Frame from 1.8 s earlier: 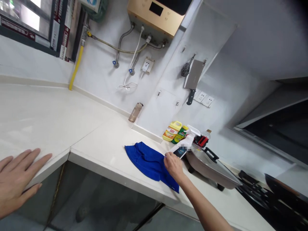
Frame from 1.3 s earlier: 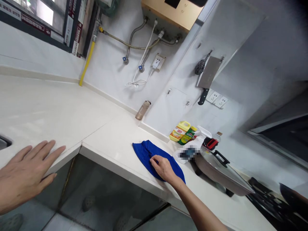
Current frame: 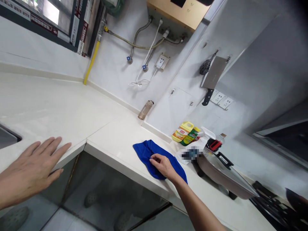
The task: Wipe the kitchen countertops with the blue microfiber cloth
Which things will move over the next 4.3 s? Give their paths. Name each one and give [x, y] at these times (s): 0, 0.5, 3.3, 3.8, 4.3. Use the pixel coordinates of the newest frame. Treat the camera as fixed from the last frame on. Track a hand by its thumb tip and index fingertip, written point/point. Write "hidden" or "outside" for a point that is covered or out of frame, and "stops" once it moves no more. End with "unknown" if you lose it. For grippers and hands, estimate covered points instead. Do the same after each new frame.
right hand: [151, 159]/[151, 160] [171, 137]/[170, 139] [179, 171]/[173, 171] [173, 156]/[173, 161] [178, 160]/[180, 164]

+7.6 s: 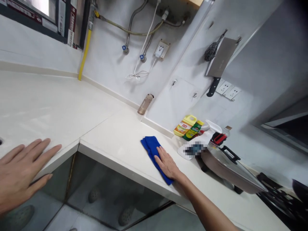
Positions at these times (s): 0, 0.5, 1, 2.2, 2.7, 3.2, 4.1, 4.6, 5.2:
blue microfiber cloth: [157, 158] [143, 140] [133, 125] [150, 176] [200, 197] [174, 165] [182, 171] [183, 173] [181, 166]

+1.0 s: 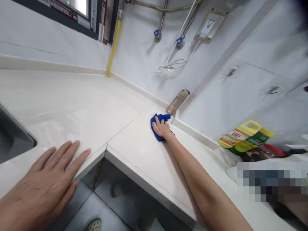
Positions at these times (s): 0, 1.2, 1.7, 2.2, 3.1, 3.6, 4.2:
blue microfiber cloth: [161, 126] [197, 213] outside [225, 193] [245, 210] [244, 211] [238, 197]
left hand: [79, 180]/[90, 152] [73, 176]/[85, 149] unknown
right hand: [153, 123]/[157, 118] [195, 227]/[179, 195] outside [216, 186]/[216, 171] [248, 215]/[234, 186] outside/[264, 206] outside/[268, 211]

